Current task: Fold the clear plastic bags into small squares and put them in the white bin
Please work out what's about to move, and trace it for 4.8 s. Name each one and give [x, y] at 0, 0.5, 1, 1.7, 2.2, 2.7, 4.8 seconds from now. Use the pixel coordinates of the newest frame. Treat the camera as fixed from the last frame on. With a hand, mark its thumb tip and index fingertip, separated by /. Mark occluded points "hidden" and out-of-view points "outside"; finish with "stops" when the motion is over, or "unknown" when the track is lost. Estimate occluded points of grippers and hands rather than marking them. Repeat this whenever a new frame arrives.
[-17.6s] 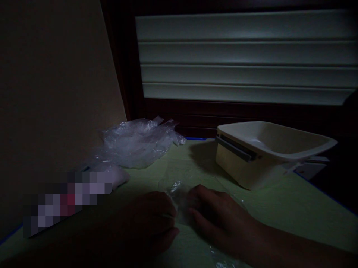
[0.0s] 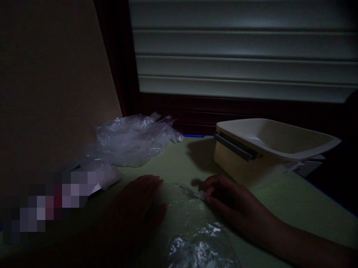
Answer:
clear plastic bag: [193, 231] [199, 226] [194, 228] [189, 231] [189, 229] [185, 235] [185, 211]
right hand: [209, 197]/[204, 195] [212, 182]/[212, 179] [207, 188]/[208, 193] [216, 198]/[200, 202] [216, 197]/[200, 196] [170, 203]/[162, 199] [199, 186]/[204, 192]

